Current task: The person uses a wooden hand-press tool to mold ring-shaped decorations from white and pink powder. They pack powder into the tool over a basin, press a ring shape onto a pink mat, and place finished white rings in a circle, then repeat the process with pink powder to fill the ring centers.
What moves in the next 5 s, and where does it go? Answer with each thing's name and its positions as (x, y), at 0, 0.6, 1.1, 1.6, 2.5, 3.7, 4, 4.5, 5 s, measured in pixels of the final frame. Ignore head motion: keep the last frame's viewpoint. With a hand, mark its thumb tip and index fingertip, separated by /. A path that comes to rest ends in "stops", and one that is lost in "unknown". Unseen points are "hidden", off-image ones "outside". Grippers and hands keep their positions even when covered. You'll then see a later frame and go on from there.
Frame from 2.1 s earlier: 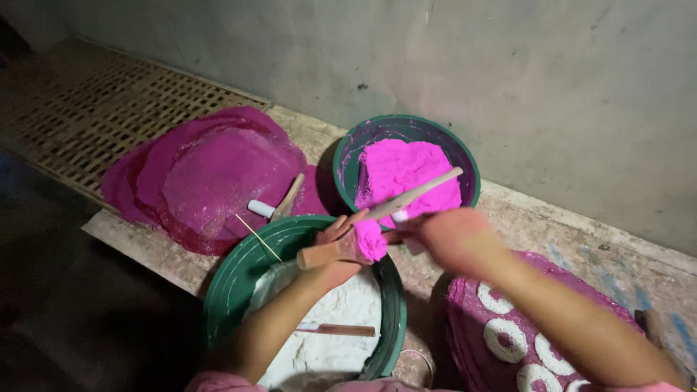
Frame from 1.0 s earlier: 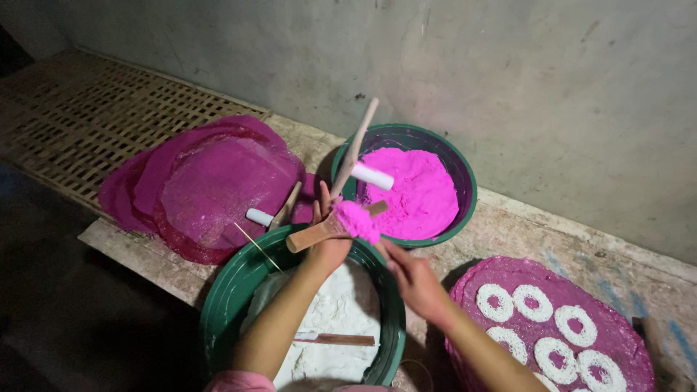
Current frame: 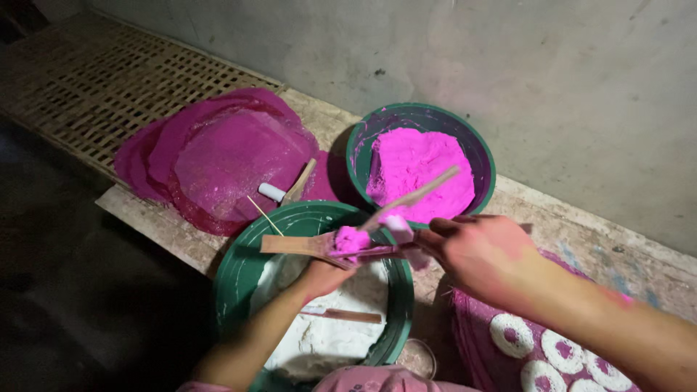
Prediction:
light wooden hand press with brass nozzle and white plunger: (351, 232) (339, 237) (345, 239) (322, 211) (312, 178) (308, 171) (414, 248) (483, 379) (637, 371)
wood-handled knife with pink residue: (392, 249) (385, 257) (382, 255) (349, 214) (395, 214) (424, 178) (407, 177) stops
left hand: (366, 258)/(365, 241) (352, 255)/(352, 238) (346, 239)/(354, 223) (337, 232)/(336, 216) (324, 201)/(323, 185) (322, 211)/(324, 202) (401, 300)/(412, 285) (482, 371)/(492, 351) (581, 363)/(615, 335)
right hand: (445, 256)/(431, 240) (435, 275)/(429, 263) (428, 284)/(427, 273) (404, 251)/(390, 225) (405, 229)/(390, 205) (432, 157)/(425, 152) (485, 207)/(445, 161) outside/(551, 380) outside

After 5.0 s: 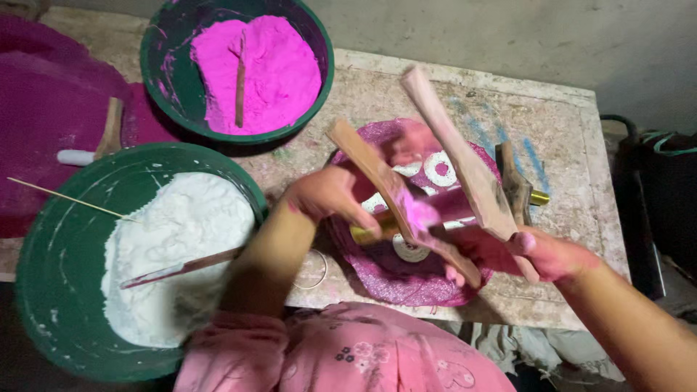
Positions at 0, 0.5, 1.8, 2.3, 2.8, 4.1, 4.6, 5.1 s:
light wooden hand press with brass nozzle and white plunger: (444, 207) (438, 194) (454, 225) (452, 228) (467, 234) (450, 231) (441, 231) (452, 192)
left hand: (387, 223)/(415, 184) (358, 146)/(373, 125) (386, 161)/(401, 153) (389, 160)/(404, 162) (341, 222)/(317, 196) (379, 167)/(396, 165) (376, 167)/(390, 171) (391, 123)/(406, 123)
right hand: (517, 243)/(439, 246) (491, 214)/(461, 236) (502, 254)/(480, 278) (485, 257)/(472, 276) (482, 314)/(468, 280) (489, 248)/(475, 279) (473, 254)/(466, 279) (488, 214)/(477, 243)

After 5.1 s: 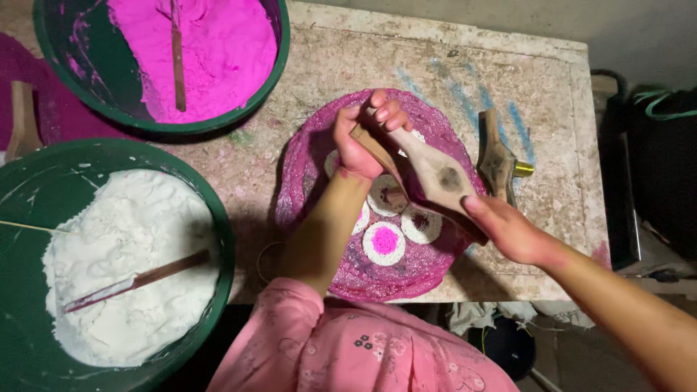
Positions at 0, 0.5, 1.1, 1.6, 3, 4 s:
light wooden hand press with brass nozzle and white plunger: (430, 180) (415, 170) (452, 204) (438, 210) (456, 237) (471, 201)
left hand: (356, 104)/(374, 103) (351, 99)/(370, 105) (395, 135)/(409, 136) (380, 131)/(411, 131) (374, 134)/(408, 151) (398, 109)/(413, 129)
right hand: (469, 200)/(457, 228) (450, 196)/(439, 208) (486, 229)/(479, 248) (477, 239)/(450, 246) (491, 246)/(471, 275) (503, 220)/(492, 247)

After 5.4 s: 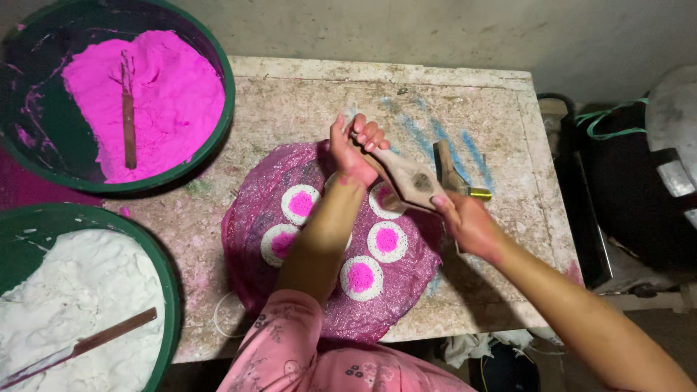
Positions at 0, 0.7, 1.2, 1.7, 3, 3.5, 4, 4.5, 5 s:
light wooden hand press with brass nozzle and white plunger: (411, 182) (538, 243) (500, 264) stops
pink mesh mat with eight white rings: (335, 234) (336, 236) (336, 229) (336, 230) (484, 132) (500, 120) (485, 127) stops
stack of round pink mesh mats: (332, 242) (340, 243) (335, 239) (332, 234) (332, 234) (332, 234) (332, 189) (320, 210) (318, 216)
left hand: (340, 104)/(355, 126) (246, 230)/(251, 213) (252, 259)/(240, 240) (259, 251)/(245, 232) (449, 95)/(446, 96) (483, 78)/(474, 80) (335, 155)/(327, 134) (287, 256)/(295, 246) (293, 274)/(297, 258)
right hand: (435, 195)/(433, 195) (519, 276)/(522, 282) (487, 282)/(521, 281) (413, 213)/(427, 208) (601, 84)/(608, 85) (626, 75)/(625, 74) (446, 200)/(454, 177) (382, 257)/(388, 240) (418, 248)/(444, 230)

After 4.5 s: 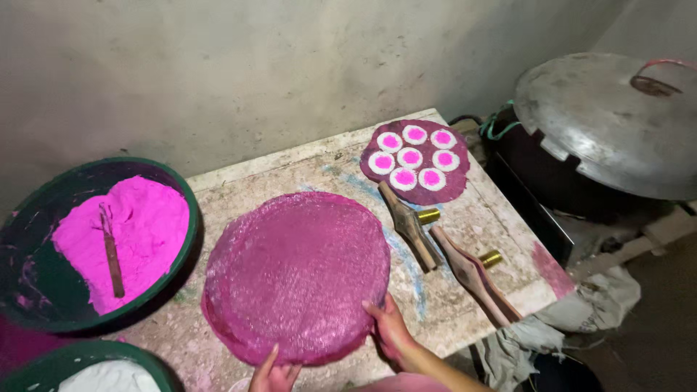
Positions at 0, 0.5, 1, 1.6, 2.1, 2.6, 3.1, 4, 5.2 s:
light wooden hand press with brass nozzle and white plunger: (473, 272) (473, 272) (473, 272) (473, 271) (495, 247) (454, 210) (369, 270) outside outside
dark wooden hand press with brass nozzle: (409, 224) (409, 224) (398, 255) (399, 286) (399, 286) (399, 286) (399, 286) (399, 286) hidden
thin white plastic ring: (244, 387) (244, 387) (244, 387) (244, 387) outside (288, 354) (283, 318) stops
left hand: (278, 329)/(285, 319) (285, 343)/(287, 327) (268, 354)/(269, 338) (257, 333)/(239, 320) outside/(216, 386) (262, 358)/(258, 355) outside/(262, 376) outside outside
right hand: (361, 298)/(364, 281) (382, 276)/(398, 252) (397, 283)/(407, 251) (474, 301)/(495, 274) (467, 274)/(475, 261) (421, 259)/(426, 255) (370, 325)/(363, 304) outside outside

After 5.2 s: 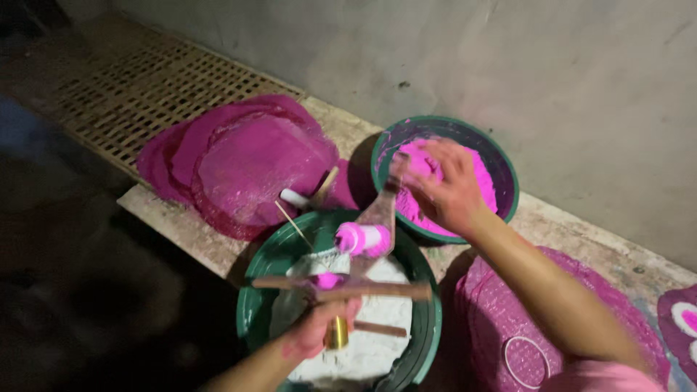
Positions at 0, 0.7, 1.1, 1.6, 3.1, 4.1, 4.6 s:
light wooden hand press with brass nozzle and white plunger: (351, 267) (334, 203) (338, 207) (366, 187) (395, 190) (403, 232) (377, 199)
wood-handled knife with pink residue: hidden (431, 174) (431, 209) (487, 230) (463, 240) (475, 262) (409, 219)
left hand: (347, 309)/(357, 305) (348, 228)/(352, 224) (346, 234)/(347, 227) (377, 198)/(371, 175) (394, 216)/(391, 182) (409, 252)/(412, 237) (390, 220)/(373, 185)
right hand: (416, 189)/(412, 170) (448, 179)/(441, 177) (438, 221)/(440, 217) (511, 239)/(491, 239) (469, 249)/(457, 239) (433, 277)/(427, 259) (429, 239)/(422, 223)

